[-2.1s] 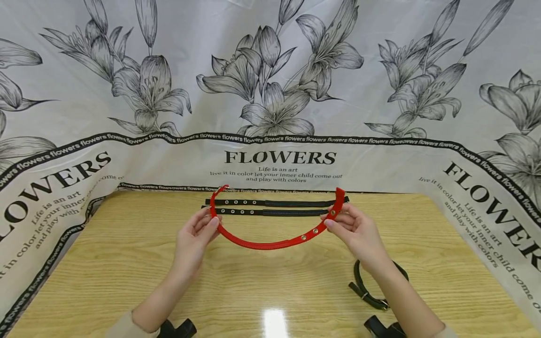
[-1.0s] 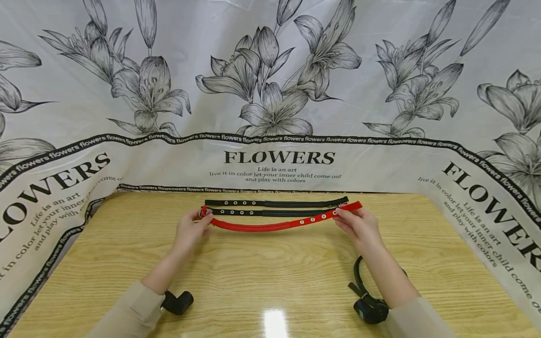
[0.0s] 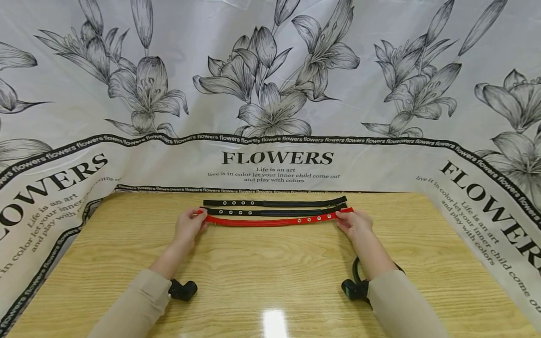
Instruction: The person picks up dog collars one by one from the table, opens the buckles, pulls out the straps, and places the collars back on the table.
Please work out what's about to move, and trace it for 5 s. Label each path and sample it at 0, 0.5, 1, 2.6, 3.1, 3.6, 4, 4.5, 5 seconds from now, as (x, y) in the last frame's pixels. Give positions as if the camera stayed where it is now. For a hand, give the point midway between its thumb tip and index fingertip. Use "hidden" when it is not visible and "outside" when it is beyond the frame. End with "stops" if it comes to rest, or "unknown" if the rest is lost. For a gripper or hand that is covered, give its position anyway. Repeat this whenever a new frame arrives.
dark green dog collar: (355, 270) (355, 270) (355, 270) (355, 270) (367, 271) (354, 276) (335, 273) (306, 260) (283, 251)
left hand: (215, 211) (213, 212) (212, 211) (297, 237) (323, 257) (338, 264) (333, 263) (307, 252) (281, 240)
right hand: (350, 209) (348, 213) (349, 210) (409, 253) (400, 269) (391, 276) (376, 272) (346, 254) (323, 243)

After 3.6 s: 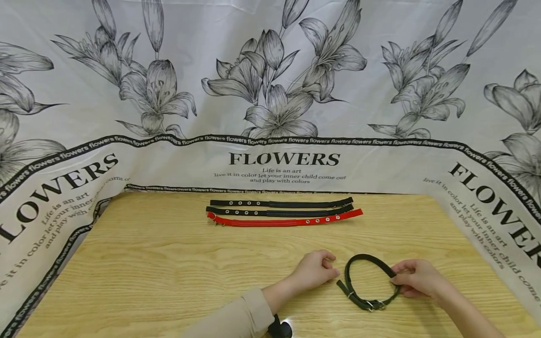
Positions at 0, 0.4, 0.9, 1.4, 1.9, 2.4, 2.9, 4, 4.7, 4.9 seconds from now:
dark green dog collar: (370, 282) (353, 280) (324, 267) (302, 258) (295, 253) (288, 263) (280, 256) stops
left hand: (345, 265) (340, 264) (315, 253) (290, 242) (296, 273) (292, 262) (287, 249) (285, 241) (267, 229) (268, 227)
right hand: (398, 276) (383, 272) (354, 255) (331, 245) (324, 245) (313, 249) (291, 249) (299, 228) (309, 237) (307, 238)

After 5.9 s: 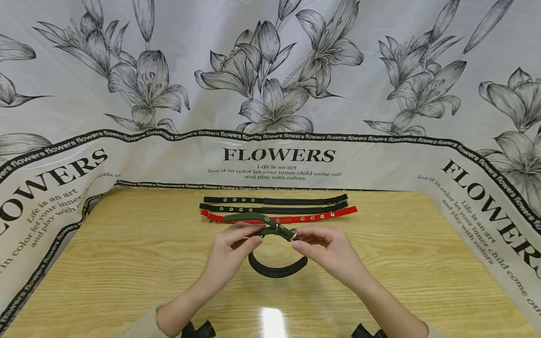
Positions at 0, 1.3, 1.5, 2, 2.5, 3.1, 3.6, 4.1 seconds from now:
left hand: (272, 232) (273, 238) (272, 238) (261, 229) (271, 237) (262, 232) (263, 238) (268, 244)

